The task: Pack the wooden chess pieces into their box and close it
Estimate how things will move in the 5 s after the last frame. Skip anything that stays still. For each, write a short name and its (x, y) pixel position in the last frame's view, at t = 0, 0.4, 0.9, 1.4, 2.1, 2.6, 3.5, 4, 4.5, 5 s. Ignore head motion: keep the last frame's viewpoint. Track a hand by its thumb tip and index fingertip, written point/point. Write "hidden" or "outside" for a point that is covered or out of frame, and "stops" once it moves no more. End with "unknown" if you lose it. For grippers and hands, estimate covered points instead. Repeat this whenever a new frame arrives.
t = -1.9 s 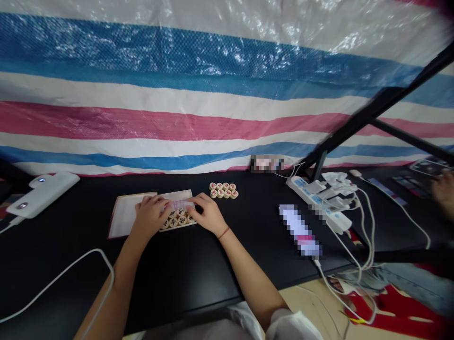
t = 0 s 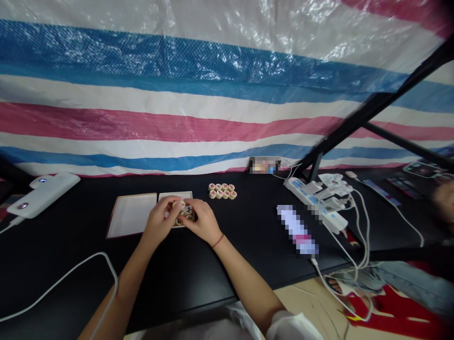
round wooden chess piece: (182, 204) (193, 204) (209, 207) (209, 207) (209, 207) hidden hidden hidden hidden hidden
round wooden chess piece: hidden hidden (179, 206) (198, 212) (213, 204) (213, 201) stops
left hand: (179, 203)/(179, 200) (183, 203)/(181, 200) (185, 208)/(183, 198) (192, 220)/(193, 204) (188, 220)/(185, 205) (188, 220)/(184, 205) (188, 220)/(185, 205) (189, 223)/(187, 207) (169, 208)/(168, 209) (173, 211)/(172, 214)
right hand: (183, 213)/(183, 202) (193, 210)/(193, 204) (206, 208)/(209, 203) (196, 215)/(194, 208) (215, 208)/(212, 204) (215, 207)/(213, 203) (215, 204)/(214, 203) (215, 204)/(215, 200) (193, 210)/(190, 205) (192, 210)/(191, 205)

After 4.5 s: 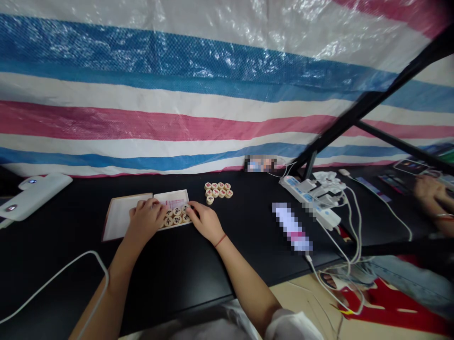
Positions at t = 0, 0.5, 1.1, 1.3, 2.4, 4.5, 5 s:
round wooden chess piece: hidden hidden (198, 205) (214, 199) hidden hidden hidden
round wooden chess piece: hidden hidden hidden (188, 198) (217, 200) stops
left hand: (164, 208)/(163, 209) (169, 211)/(167, 214) (196, 203)/(194, 203) (187, 197)/(183, 193) (197, 214)/(197, 205) (180, 211)/(182, 211) (178, 210)/(180, 211)
right hand: (188, 209)/(186, 205) (187, 210)/(186, 204) (195, 209)/(192, 199) (210, 201)/(210, 194) (214, 205)/(215, 200) unknown

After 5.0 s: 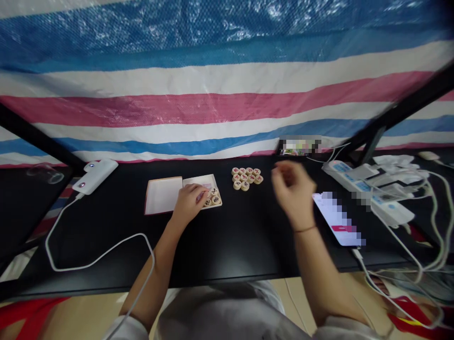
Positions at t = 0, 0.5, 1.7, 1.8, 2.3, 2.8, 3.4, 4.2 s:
round wooden chess piece: hidden hidden hidden hidden (218, 192) (264, 184) hidden hidden
round wooden chess piece: hidden hidden hidden hidden hidden (204, 183) (223, 196) (256, 188)
left hand: (207, 193)/(209, 193) (207, 193)/(209, 194) (207, 192)/(205, 196) (208, 193)/(206, 196) (215, 191)/(215, 188) (209, 189)/(205, 180) (222, 199)/(223, 193) (215, 196)/(217, 190)

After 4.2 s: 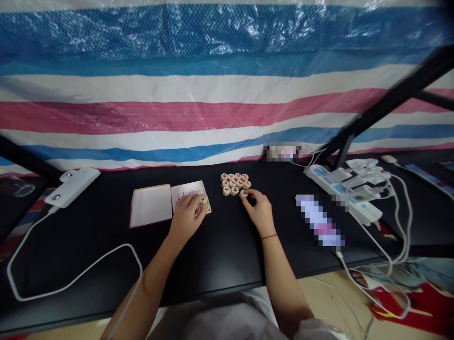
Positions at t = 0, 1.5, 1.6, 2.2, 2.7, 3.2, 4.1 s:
round wooden chess piece: hidden (209, 198) (212, 200) (250, 192) (247, 195) hidden hidden
round wooden chess piece: hidden hidden hidden (200, 193) (214, 205) (250, 192) (248, 191)
left hand: (204, 204)/(206, 198) (206, 197)/(207, 194) (208, 199)/(210, 197) (202, 199)/(201, 189) (214, 208)/(215, 201) (202, 204)/(200, 192) (178, 204)/(179, 208)
right hand: (244, 196)/(245, 194) (208, 207)/(209, 196) (211, 205)/(210, 197) (250, 194)/(252, 190) (216, 207)/(216, 200) (249, 195)/(252, 192) (196, 216)/(200, 200)

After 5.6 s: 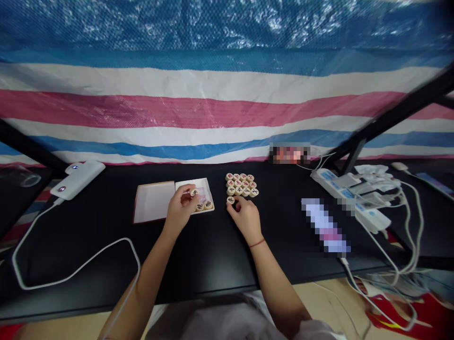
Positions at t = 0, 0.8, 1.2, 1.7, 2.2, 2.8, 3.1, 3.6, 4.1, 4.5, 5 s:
round wooden chess piece: (193, 193) (238, 197) (232, 199) stops
round wooden chess piece: hidden hidden hidden hidden (192, 200) (244, 201) (243, 202) hidden hidden hidden hidden
round wooden chess piece: hidden hidden hidden hidden hidden (198, 196) (211, 204) (244, 199) stops
left hand: (199, 195)/(195, 188) (206, 205)/(203, 193) (197, 199)/(197, 193) (191, 203)/(192, 206) (197, 203)/(195, 202) (204, 198)/(200, 193) (211, 206)/(209, 198) (211, 211)/(212, 196) (204, 213)/(204, 198) (202, 211)/(207, 203) (203, 210)/(209, 206)
right hand: (231, 202)/(232, 200) (235, 199)/(235, 192) (231, 202)/(232, 200) (206, 213)/(211, 197) (204, 212)/(211, 197) (244, 203)/(245, 198) (238, 204)/(239, 202) (242, 203)/(243, 198) (241, 202)/(242, 199) (218, 210)/(217, 199) (212, 213)/(211, 201)

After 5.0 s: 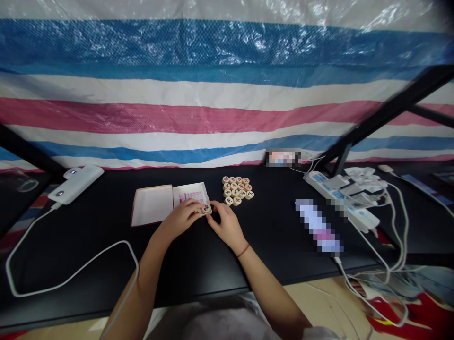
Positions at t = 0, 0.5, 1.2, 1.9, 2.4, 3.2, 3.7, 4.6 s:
round wooden chess piece: (199, 210) (207, 208) (243, 205) (246, 203) hidden hidden hidden hidden
round wooden chess piece: hidden hidden (186, 217) (199, 205) (236, 206) (245, 201) (244, 201) hidden
round wooden chess piece: hidden hidden (205, 208) (205, 208) (205, 208) (205, 208) (205, 207) (245, 200)
left hand: (201, 212)/(206, 208) (197, 205)/(199, 203) (194, 191)/(195, 198) (203, 208)/(205, 194) (219, 215)/(220, 203) (201, 201)/(203, 199) (207, 208)/(205, 208) (201, 200)/(199, 192)
right hand: (209, 215)/(208, 204) (209, 214)/(205, 207) (241, 209)/(241, 200) (240, 209)/(241, 204) (236, 212)/(235, 207) (245, 205)/(245, 202) (209, 215)/(204, 201) (244, 205)/(245, 197)

